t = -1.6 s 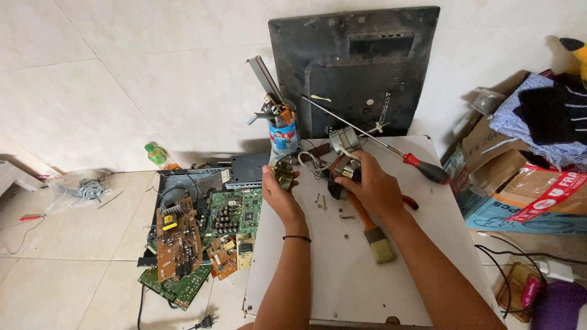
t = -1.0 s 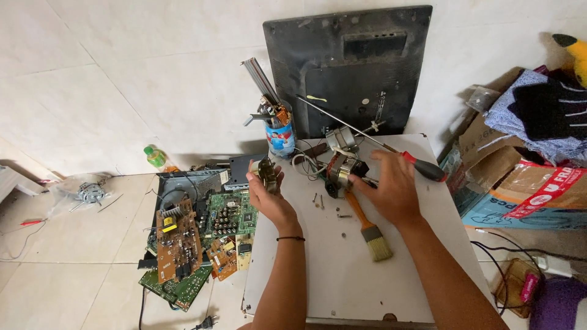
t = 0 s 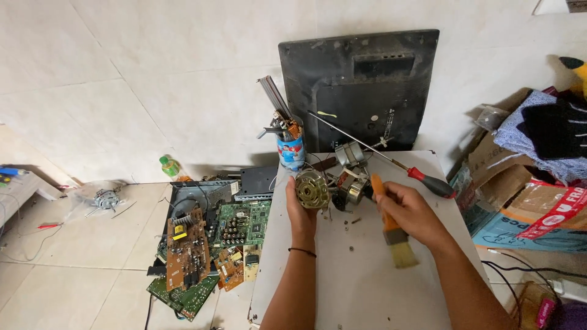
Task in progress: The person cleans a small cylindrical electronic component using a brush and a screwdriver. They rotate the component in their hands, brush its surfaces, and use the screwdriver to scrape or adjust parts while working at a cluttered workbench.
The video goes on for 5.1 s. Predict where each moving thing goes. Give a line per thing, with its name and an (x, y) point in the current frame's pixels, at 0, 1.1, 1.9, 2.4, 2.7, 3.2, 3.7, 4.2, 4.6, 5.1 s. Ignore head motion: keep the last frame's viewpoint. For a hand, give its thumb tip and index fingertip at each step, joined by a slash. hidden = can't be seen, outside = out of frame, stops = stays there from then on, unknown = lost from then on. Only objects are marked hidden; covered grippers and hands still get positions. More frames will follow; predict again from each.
round metal motor end cover: (311, 190) (322, 198) (327, 199) (328, 201) (324, 191) (330, 200) (324, 197) (336, 195) (332, 195) (330, 198)
orange-handled paintbrush: (391, 225) (362, 189) (362, 188) (362, 193) (354, 203) (365, 190) (395, 199) (392, 212) (390, 208) (385, 212)
left hand: (288, 176)/(308, 174) (306, 187)/(326, 180) (314, 178)/(318, 174) (313, 181)/(330, 175) (307, 179)/(325, 171) (313, 183)/(331, 181) (302, 180)/(323, 174) (324, 187)/(329, 191) (342, 189)/(336, 181) (339, 186)/(333, 188)
right hand: (378, 195)/(376, 206) (373, 190)/(365, 186) (374, 187)/(364, 182) (367, 193)/(359, 189) (367, 193)/(358, 197) (372, 190)/(362, 185) (406, 169)/(394, 180) (364, 199)/(362, 191) (361, 202)/(359, 195) (353, 213)/(353, 202)

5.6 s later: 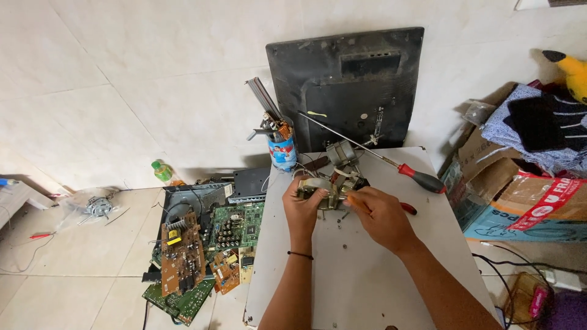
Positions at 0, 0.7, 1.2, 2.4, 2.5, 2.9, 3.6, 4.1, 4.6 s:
round metal motor end cover: (320, 193) (316, 196) (321, 199) (331, 212) (332, 212) (335, 218) (329, 203) (332, 203) (341, 201)
orange-handled paintbrush: (363, 208) (387, 183) (384, 187) (386, 183) (383, 190) (388, 197) (392, 183) (358, 201) (356, 202)
left hand: (327, 185)/(318, 181) (317, 181)/(315, 185) (325, 187)/(319, 188) (347, 205)/(339, 202) (345, 205)/(339, 201) (352, 207)/(346, 195) (318, 185)/(327, 196) (335, 201)/(344, 211) (340, 182)/(346, 173)
right hand: (348, 199)/(341, 197) (393, 167)/(374, 169) (391, 172)/(374, 176) (394, 167)/(376, 172) (385, 173)/(370, 180) (388, 176)/(374, 192) (410, 160)/(384, 171) (330, 229)/(339, 170) (333, 227)/(344, 179)

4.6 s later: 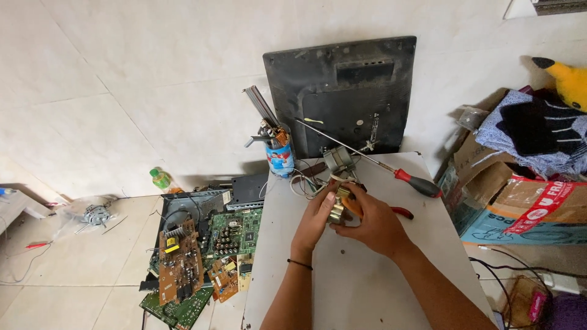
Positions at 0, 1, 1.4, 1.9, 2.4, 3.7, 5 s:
round metal motor end cover: (338, 206) (323, 197) (318, 193) (317, 194) (306, 191) (303, 193) (282, 195)
orange-handled paintbrush: (353, 207) (370, 200) (363, 206) (361, 207) (357, 214) (358, 209) (368, 249)
left hand: (337, 187)/(343, 178) (304, 184)/(323, 175) (309, 186)/(319, 172) (302, 185)/(318, 172) (284, 176)/(291, 170) (279, 187)/(293, 177) (260, 191)/(266, 180)
right hand: (331, 232)/(342, 184) (362, 195)/(356, 188) (351, 204)/(344, 188) (348, 206)/(343, 194) (346, 209)/(338, 200) (344, 204)/(336, 198) (341, 239)/(373, 247)

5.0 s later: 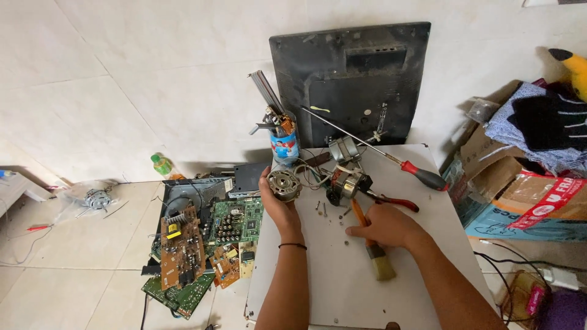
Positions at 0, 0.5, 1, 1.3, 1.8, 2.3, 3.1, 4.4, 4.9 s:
round metal motor end cover: (284, 184) (281, 182) (279, 184) (277, 184) (271, 185) (299, 182) (324, 187) stops
brown piece of sandpaper: (318, 159) (318, 159) (312, 147) (307, 140) (300, 126) (363, 185) (361, 189) (346, 205) (345, 206)
left hand: (262, 180)/(268, 169) (261, 178)/(268, 169) (257, 183)/(264, 174) (256, 184)/(263, 174) (249, 188)/(252, 176) (277, 180)/(286, 166) (301, 177)/(316, 168) (312, 179)/(319, 164) (312, 178)/(324, 164)
right hand: (344, 229)/(376, 238) (315, 157)/(314, 160) (303, 162)/(309, 164) (309, 169)/(309, 167) (294, 132)/(301, 118) (365, 180)/(366, 168) (363, 185)/(351, 177) (335, 201)/(337, 208) (335, 203)/(337, 208)

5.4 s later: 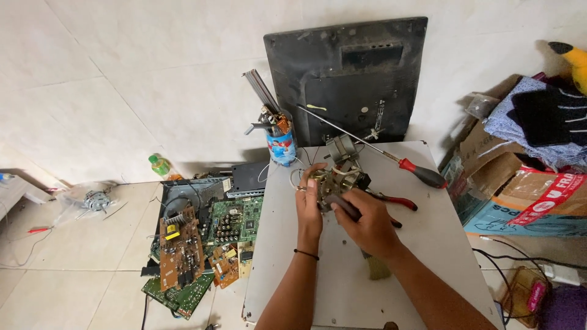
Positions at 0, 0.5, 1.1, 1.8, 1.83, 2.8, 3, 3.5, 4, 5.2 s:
round metal motor end cover: (324, 188) (325, 189) (330, 199) (317, 194) (317, 194) (316, 196) (315, 197) (325, 198) (322, 197) (329, 205)
brown piece of sandpaper: (343, 205) (343, 202) (352, 189) (360, 186) (360, 186) (354, 196) (353, 198) (349, 203) (352, 203) (349, 198)
left hand: (313, 177)/(327, 163) (314, 177)/(329, 165) (312, 177)/(335, 167) (290, 176)/(323, 164) (290, 176)/(323, 164) (296, 180)/(318, 174) (295, 179)/(321, 173) (309, 175)/(331, 170) (309, 174)/(328, 172) (321, 179)/(337, 179)
right hand: (333, 204)/(339, 211) (334, 202)/(339, 209) (344, 195)/(346, 204) (356, 189)/(353, 194) (356, 188)/(353, 194) (344, 195)/(342, 191) (341, 197)/(341, 193) (340, 204)/(341, 199) (343, 201)/(343, 200) (341, 197)/(346, 203)

